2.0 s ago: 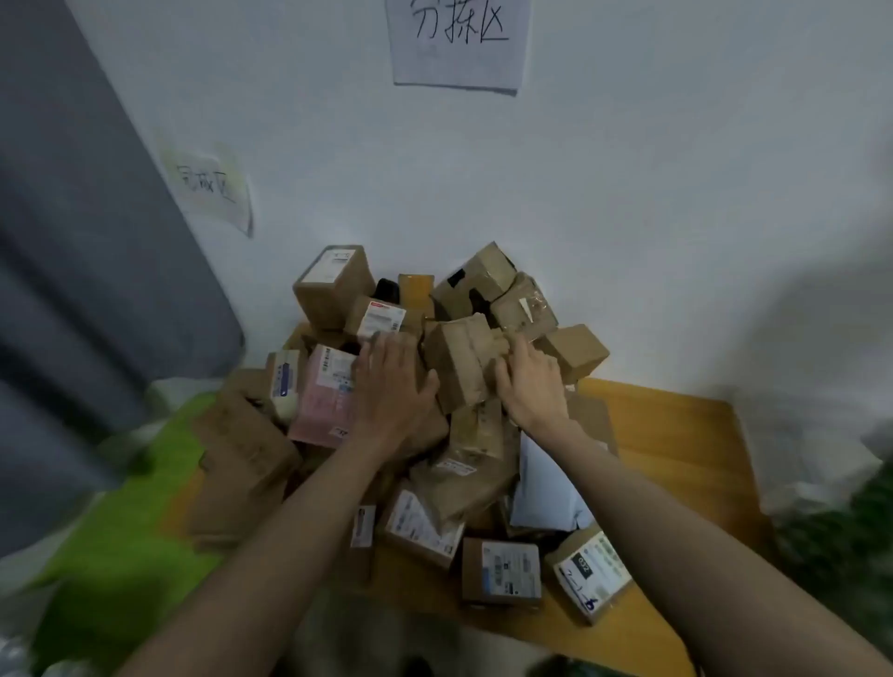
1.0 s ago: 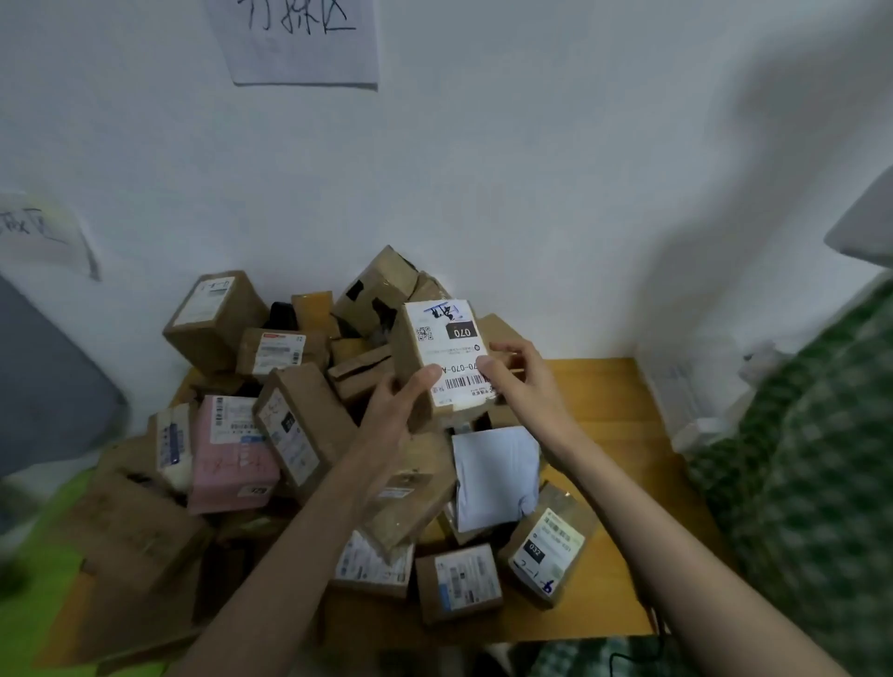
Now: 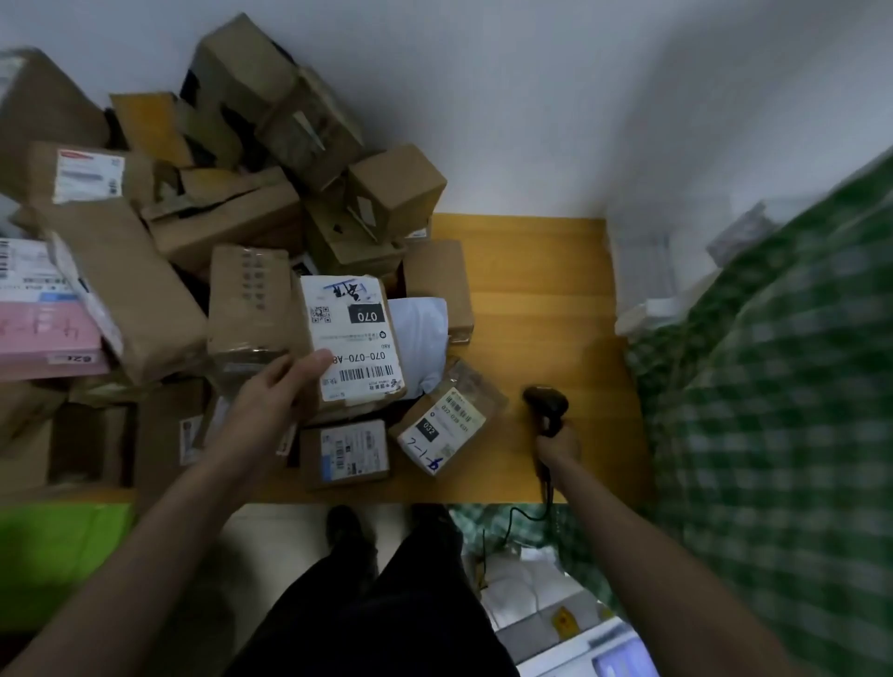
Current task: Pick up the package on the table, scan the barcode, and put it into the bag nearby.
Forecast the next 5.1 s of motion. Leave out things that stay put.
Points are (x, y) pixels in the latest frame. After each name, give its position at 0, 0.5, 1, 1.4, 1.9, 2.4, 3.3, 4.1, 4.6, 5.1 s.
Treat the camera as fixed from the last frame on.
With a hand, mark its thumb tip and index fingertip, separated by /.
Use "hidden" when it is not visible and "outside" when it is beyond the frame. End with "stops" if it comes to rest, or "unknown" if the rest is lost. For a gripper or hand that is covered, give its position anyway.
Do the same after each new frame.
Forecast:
small cardboard box with 070 label: (347, 343) (375, 330) (361, 299) (346, 300) (162, 449) outside hidden hidden hidden hidden
black barcode scanner: (547, 419) (563, 363) (513, 390) (503, 382) (301, 419) outside outside (313, 330) (284, 297) (328, 282)
small taped cardboard box with white label: (251, 304) (251, 304) (251, 304) (251, 304) (251, 304) (251, 304) (251, 304) (251, 304) (247, 284) (272, 290)
left hand: (326, 354)/(332, 343) (357, 347)/(363, 337) (357, 337)/(355, 310) (340, 342)/(337, 309) (155, 506)/(159, 457) outside outside (135, 361)/(93, 353) (237, 317)/(212, 307) (278, 315)/(236, 283)
right hand: (546, 436)/(548, 433) (546, 392)/(550, 371) (502, 432)/(493, 420) (492, 426)/(485, 412) (308, 462)/(295, 448) outside outside (311, 359)/(305, 348) (268, 310)/(262, 300) (306, 300)/(308, 289)

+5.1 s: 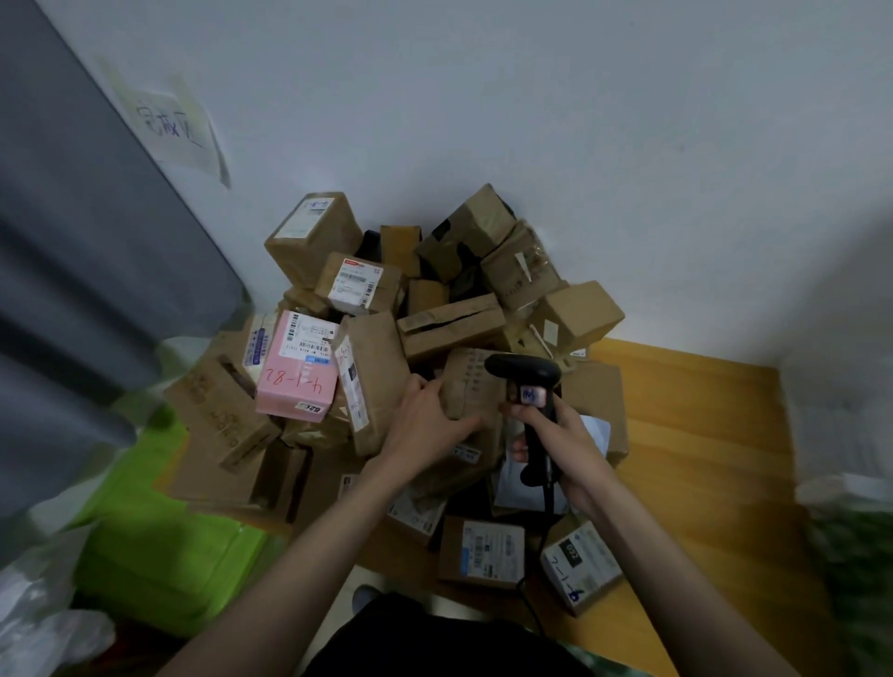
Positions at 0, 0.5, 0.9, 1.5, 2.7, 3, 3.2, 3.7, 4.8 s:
black barcode scanner: (532, 394) (529, 402) (577, 391) (620, 378) (668, 442) (685, 468) (681, 481) (683, 490) outside
small taped cardboard box with white label: (470, 387) (476, 389) (490, 385) (524, 366) (531, 417) (510, 394) (510, 393) (500, 405) outside
left hand: (485, 412)/(449, 377) (498, 420)/(455, 384) (481, 389)/(437, 363) (463, 331)/(485, 355) (553, 472)/(532, 456) (549, 456)/(495, 419) (547, 452)/(494, 413) (540, 464)/(487, 425) outside
right hand: (513, 405)/(511, 395) (513, 418)/(511, 400) (554, 399)/(557, 389) (594, 377)/(595, 365) (638, 466)/(637, 434) (667, 497)/(664, 496) (661, 512)/(662, 506) (662, 523)/(656, 512) outside

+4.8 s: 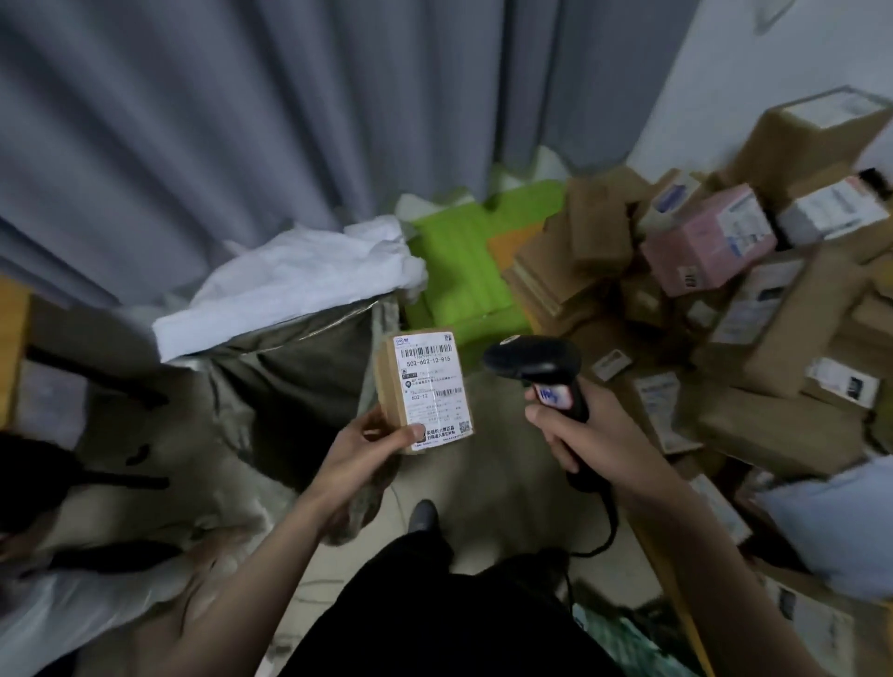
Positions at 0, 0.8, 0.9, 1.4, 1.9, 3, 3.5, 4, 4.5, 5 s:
black barcode scanner: (548, 384) (482, 390) (515, 396) (807, 531) outside outside outside outside outside outside
cardboard box with 122 label marked 4-3-10: (784, 318) (784, 318) (784, 318) (784, 318) (777, 319) (877, 348) outside outside outside (874, 380)
left hand: (425, 433)/(414, 417) (347, 380)/(345, 391) (383, 369)/(372, 368) (630, 383)/(609, 366) (811, 360)/(733, 348) outside/(846, 373) outside outside outside outside/(862, 392)
right hand: (530, 407)/(533, 404) (462, 411)/(468, 407) (495, 412)/(501, 406) (764, 530)/(766, 523) outside outside outside outside outside outside

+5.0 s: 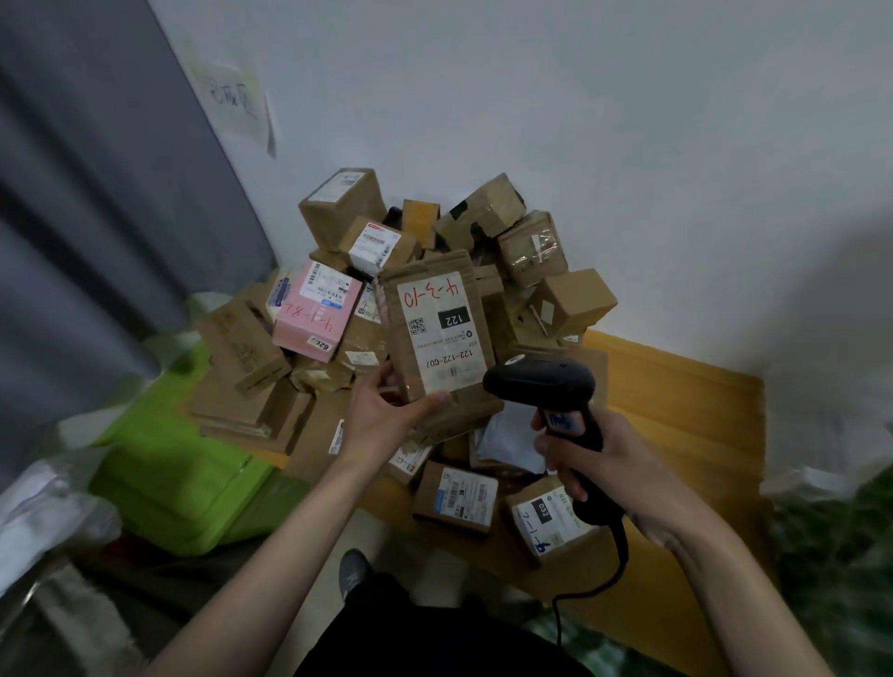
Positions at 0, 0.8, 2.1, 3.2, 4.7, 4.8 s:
black barcode scanner: (555, 408) (215, 513) (360, 508) (569, 425) (613, 402) (626, 403)
cardboard box with 122 label marked 4-3-10: (438, 342) (35, 617) hidden hidden hidden hidden
long taped cardboard box: (433, 406) (433, 406) (433, 406) (442, 398) (507, 377) (498, 375)
left hand: (446, 395)/(415, 364) (140, 654)/(118, 637) (265, 545)/(260, 517) (427, 426)/(399, 378) (482, 394)/(477, 392) (469, 392)/(468, 388)
right hand: (538, 442)/(535, 427) (207, 550)/(200, 545) (344, 544)/(345, 530) (552, 444)/(551, 435) (594, 431)/(591, 405) (608, 433)/(605, 413)

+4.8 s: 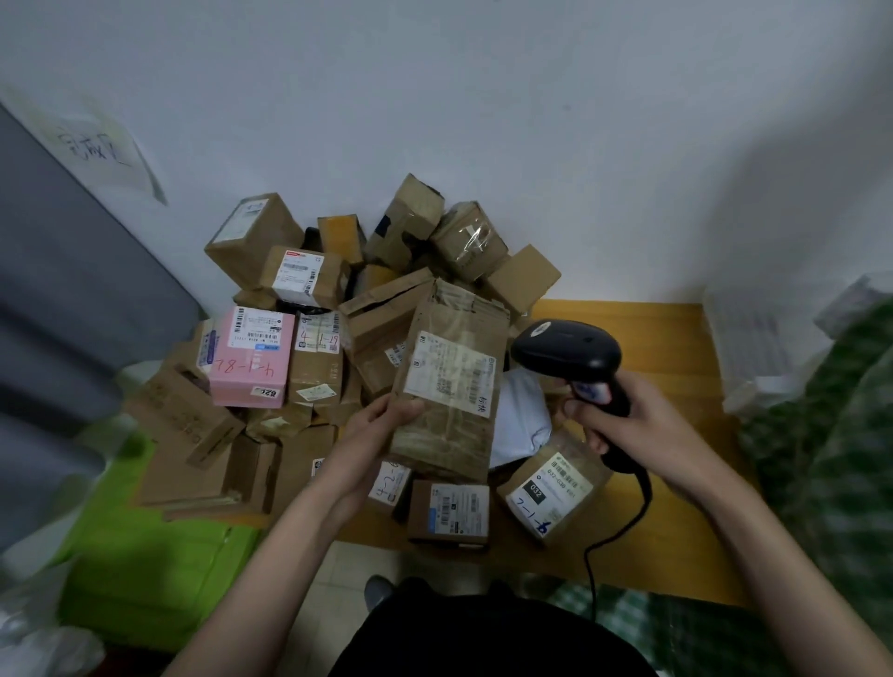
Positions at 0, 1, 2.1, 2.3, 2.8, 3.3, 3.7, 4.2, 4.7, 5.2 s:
black barcode scanner: (580, 374) (529, 405) outside outside outside (438, 537) (584, 489) (598, 481) (689, 473) (653, 408)
long taped cardboard box: (451, 380) (417, 404) outside outside hidden hidden hidden hidden hidden hidden
cardboard box with 032 label marked 2-1-6: (553, 489) (553, 489) (553, 489) (553, 489) (553, 489) (553, 489) (553, 489) (555, 487) (616, 465) (553, 395)
left hand: (424, 407)/(426, 399) (385, 428)/(387, 412) outside outside outside (321, 573)/(305, 548) (484, 498)/(470, 480) (538, 490)/(519, 487) (607, 482)/(573, 463) (545, 464)/(527, 425)
right hand: (571, 409)/(563, 390) (551, 447)/(549, 429) outside outside outside (449, 577)/(437, 556) (570, 510)/(571, 494) (578, 493)/(579, 479) (648, 494)/(665, 466) (622, 438)/(627, 405)

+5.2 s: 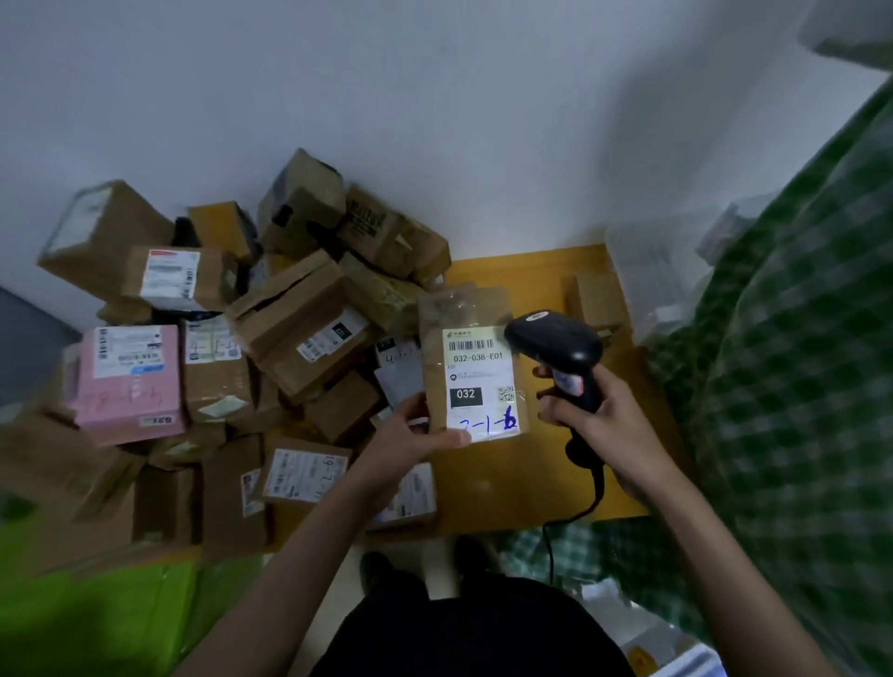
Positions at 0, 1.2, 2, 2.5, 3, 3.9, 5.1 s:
black barcode scanner: (564, 366) (474, 353) outside outside outside (438, 487) (459, 427)
cardboard box with 032 label marked 2-1-6: (472, 366) (358, 351) outside outside outside hidden hidden
small cardboard box with blue and white label: (402, 496) (402, 496) (402, 496) (402, 496) (402, 496) (402, 496) (428, 468)
left hand: (471, 439)/(451, 401) (384, 434)/(305, 384) outside outside outside (370, 524)/(363, 521) (405, 472)/(395, 478)
right hand: (539, 401)/(540, 368) (461, 394)/(460, 390) outside outside outside (433, 510)/(433, 492) (448, 454)/(450, 434)

